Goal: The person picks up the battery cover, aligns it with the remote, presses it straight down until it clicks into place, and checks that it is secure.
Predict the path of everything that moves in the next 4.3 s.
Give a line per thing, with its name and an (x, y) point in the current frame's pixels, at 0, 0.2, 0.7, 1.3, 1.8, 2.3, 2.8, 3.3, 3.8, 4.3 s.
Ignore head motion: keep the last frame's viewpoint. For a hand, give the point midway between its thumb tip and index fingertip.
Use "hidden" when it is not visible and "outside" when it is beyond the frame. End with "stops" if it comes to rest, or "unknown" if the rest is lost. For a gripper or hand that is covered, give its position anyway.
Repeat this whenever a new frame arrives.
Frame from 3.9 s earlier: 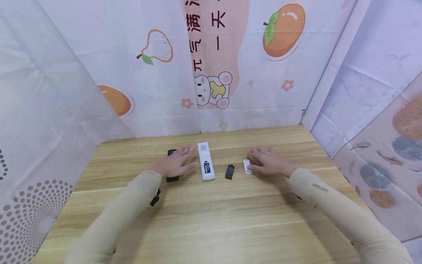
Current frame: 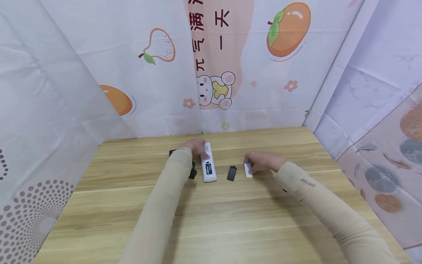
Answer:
right hand: (246, 170) (246, 170) (245, 170) (245, 169) (245, 169) (244, 169) (244, 167) (244, 167) (243, 166) (242, 162)

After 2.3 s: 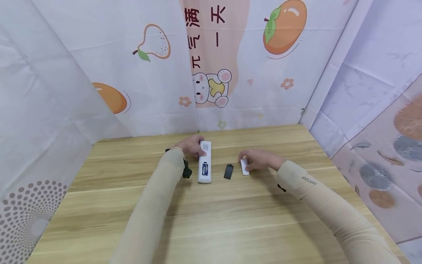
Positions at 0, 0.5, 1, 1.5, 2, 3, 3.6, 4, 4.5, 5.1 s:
white battery cover: (245, 167) (244, 167) (244, 167) (243, 166) (242, 164) (233, 159) (228, 161) (223, 161) (216, 163) (210, 167)
right hand: (241, 167) (241, 166) (240, 166) (239, 164) (239, 160) (230, 156) (225, 157) (221, 157) (214, 159) (207, 162)

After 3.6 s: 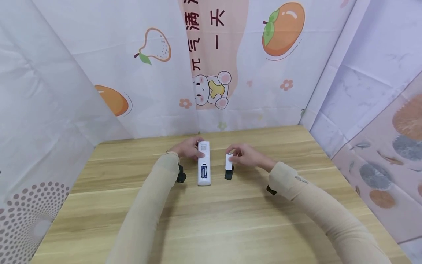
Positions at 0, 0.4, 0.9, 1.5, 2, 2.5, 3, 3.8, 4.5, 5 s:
white battery cover: (229, 162) (224, 162) (217, 164) (211, 168) (209, 168) (208, 168) (205, 170) stops
right hand: (226, 158) (221, 158) (214, 160) (207, 163) (206, 164) (205, 164) (203, 167) stops

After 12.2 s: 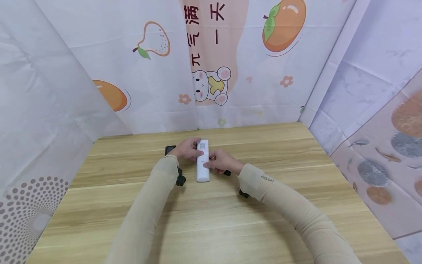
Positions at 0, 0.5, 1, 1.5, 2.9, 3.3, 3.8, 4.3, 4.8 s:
left hand: (200, 147) (201, 149) (200, 150) (201, 151) (194, 147) (185, 147) (172, 148) (166, 150) (167, 149)
right hand: (202, 165) (202, 165) (202, 165) (202, 166) (218, 159) (224, 161) (227, 162) stops

